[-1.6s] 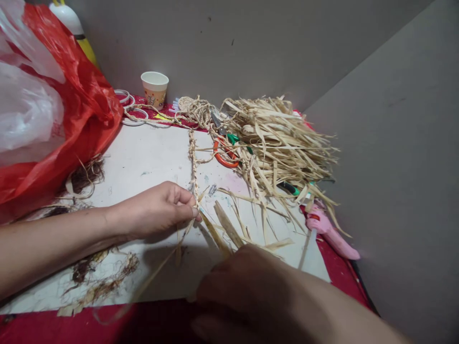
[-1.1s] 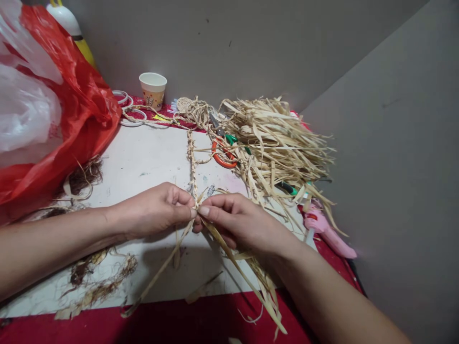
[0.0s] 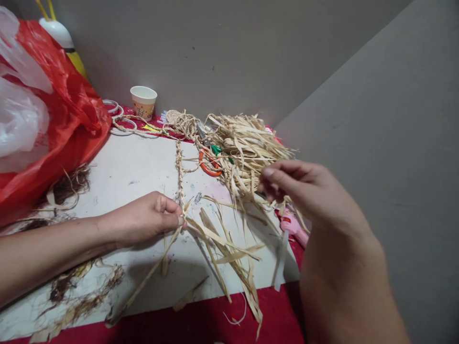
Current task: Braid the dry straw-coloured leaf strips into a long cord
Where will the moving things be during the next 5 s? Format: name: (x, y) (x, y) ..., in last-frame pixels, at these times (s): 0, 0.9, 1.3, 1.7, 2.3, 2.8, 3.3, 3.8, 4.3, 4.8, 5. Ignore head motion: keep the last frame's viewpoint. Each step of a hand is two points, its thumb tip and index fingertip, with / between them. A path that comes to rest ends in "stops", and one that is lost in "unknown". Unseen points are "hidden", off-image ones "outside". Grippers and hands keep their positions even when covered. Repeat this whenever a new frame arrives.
braided straw cord: (181, 196) (180, 195) (181, 198) (182, 198) (185, 200) (188, 199) (190, 194) (191, 196) (191, 193) (187, 191) (186, 192)
single dry leaf strip: hidden hidden hidden hidden hidden hidden hidden hidden (255, 140) (181, 172) (148, 183)
left hand: (187, 222)/(179, 234) (187, 226)/(176, 235) (185, 229)/(172, 239) (175, 222)/(162, 233) (226, 145)/(230, 149) (222, 153)/(224, 157) (247, 122)/(248, 116) (246, 126)/(241, 127) (230, 125)/(230, 131) (133, 151)/(135, 154) (108, 162)/(97, 164)
right hand: (259, 173)/(262, 186) (182, 223)/(194, 236) (185, 223)/(197, 235) (190, 222)/(202, 233) (190, 222)/(199, 233) (194, 221)/(202, 233) (196, 222)/(204, 232) (196, 222)/(206, 233) (195, 221)/(206, 233) (192, 222)/(205, 234) (191, 223)/(204, 235)

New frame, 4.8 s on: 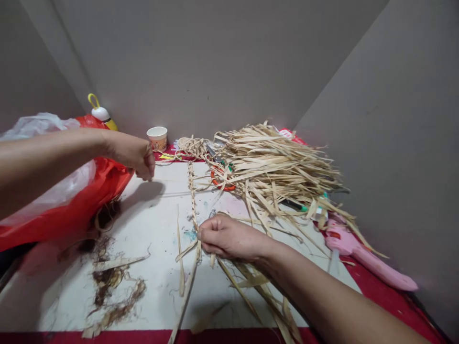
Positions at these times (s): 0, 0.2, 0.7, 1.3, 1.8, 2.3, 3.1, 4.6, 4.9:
single dry leaf strip: (188, 193) (162, 205) (155, 218) (147, 231) (149, 294) (156, 293) (143, 286) (128, 299) (127, 294)
left hand: (147, 182)/(149, 184) (132, 192)/(124, 195) (187, 196)/(190, 197) (183, 196)/(185, 202) (192, 244)/(190, 250) (195, 243)/(192, 242) (192, 241)/(191, 247) (190, 248)/(191, 259) (189, 247)/(195, 259)
right hand: (201, 240)/(213, 251) (200, 240)/(213, 252) (201, 241)/(213, 252) (200, 241)/(214, 252) (194, 231)/(213, 249) (193, 231)/(212, 251) (191, 236)/(207, 252) (188, 242)/(196, 262) (190, 234)/(195, 258)

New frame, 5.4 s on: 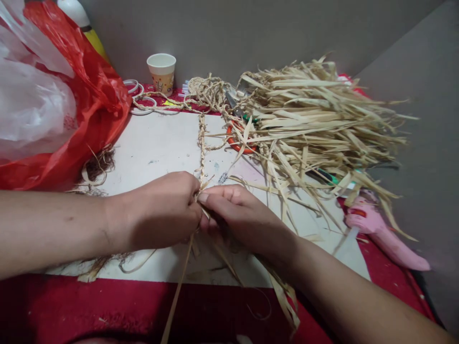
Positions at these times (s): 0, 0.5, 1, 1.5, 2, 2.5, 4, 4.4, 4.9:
braided straw cord: (202, 170) (203, 174) (199, 175) (198, 175) (196, 173) (197, 172) (197, 178) stops
left hand: (198, 218)/(203, 227) (198, 226)/(206, 231) (192, 214)/(196, 223) (202, 217)/(201, 224) (190, 208)/(188, 223) (198, 205)/(180, 212) (199, 213)/(189, 230) (201, 209)/(195, 222) (193, 214)/(184, 225)
right hand: (197, 202)/(206, 226) (200, 210)/(214, 226) (199, 211)/(214, 223) (195, 213)/(211, 223) (196, 212)/(211, 225) (198, 209)/(217, 222) (195, 223)/(202, 244) (201, 229)/(225, 255) (192, 198)/(204, 225)

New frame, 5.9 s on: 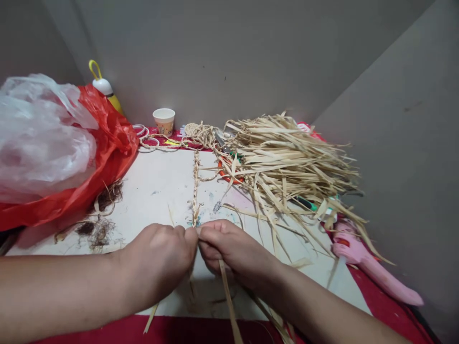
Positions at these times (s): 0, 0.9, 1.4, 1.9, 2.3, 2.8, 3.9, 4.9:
braided straw cord: (195, 203) (191, 212) (190, 217) (198, 220) (196, 205) (200, 204) (199, 211) (198, 213)
clump of brown fibres and husk scraps: (102, 289) (79, 309) (39, 291) (67, 250) stops
left hand: (177, 248)/(183, 253) (131, 267)/(137, 257) (68, 258)/(82, 252) (114, 246)/(120, 240) (203, 245)/(206, 246) (200, 238)/(199, 251) (205, 244)/(193, 259) (194, 246)/(185, 261)
right hand: (195, 235)/(215, 250) (194, 240)/(198, 252) (195, 244)/(201, 253) (201, 245)/(210, 254) (198, 240)/(202, 251) (202, 241)/(204, 255) (202, 261)/(207, 275) (195, 244)/(215, 255)

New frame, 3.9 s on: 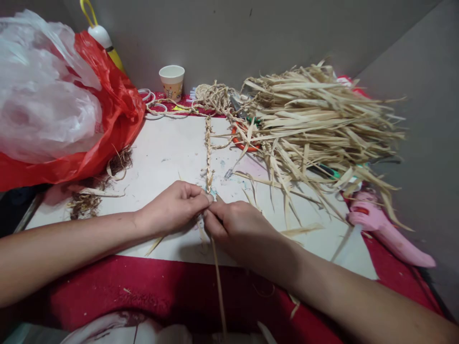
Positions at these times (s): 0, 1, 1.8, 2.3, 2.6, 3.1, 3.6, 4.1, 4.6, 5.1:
left hand: (214, 203)/(202, 215) (203, 204)/(195, 217) (195, 225)/(195, 222) (194, 195)/(198, 194) (209, 204)/(210, 213) (203, 203)/(206, 219) (212, 203)/(199, 216) (205, 205)/(203, 221) (210, 206)/(205, 219) (211, 207)/(208, 217)
right hand: (210, 219)/(215, 231) (204, 203)/(224, 212) (202, 206)/(218, 223) (205, 200)/(204, 211) (207, 202)/(209, 214) (207, 208)/(207, 221) (208, 207)/(224, 222) (207, 208)/(205, 223) (204, 220)/(214, 237) (202, 197)/(205, 215)

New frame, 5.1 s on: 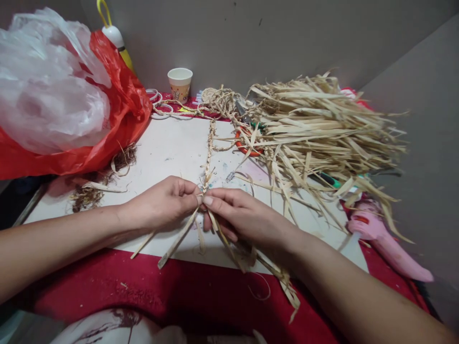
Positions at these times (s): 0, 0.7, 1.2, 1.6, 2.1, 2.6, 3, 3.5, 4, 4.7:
left hand: (212, 206)/(209, 216) (200, 207)/(188, 220) (188, 221)/(191, 224) (189, 262)/(185, 267) (212, 213)/(212, 222) (201, 203)/(205, 218) (203, 204)/(202, 218) (208, 204)/(198, 214) (208, 206)/(202, 221) (204, 204)/(196, 209)
right hand: (204, 196)/(206, 214) (203, 208)/(212, 222) (204, 205)/(226, 224) (203, 206)/(200, 219) (203, 207)/(223, 221) (203, 206)/(203, 222) (203, 211)/(204, 223) (210, 213)/(220, 223) (204, 218)/(209, 242) (210, 223)/(228, 249)

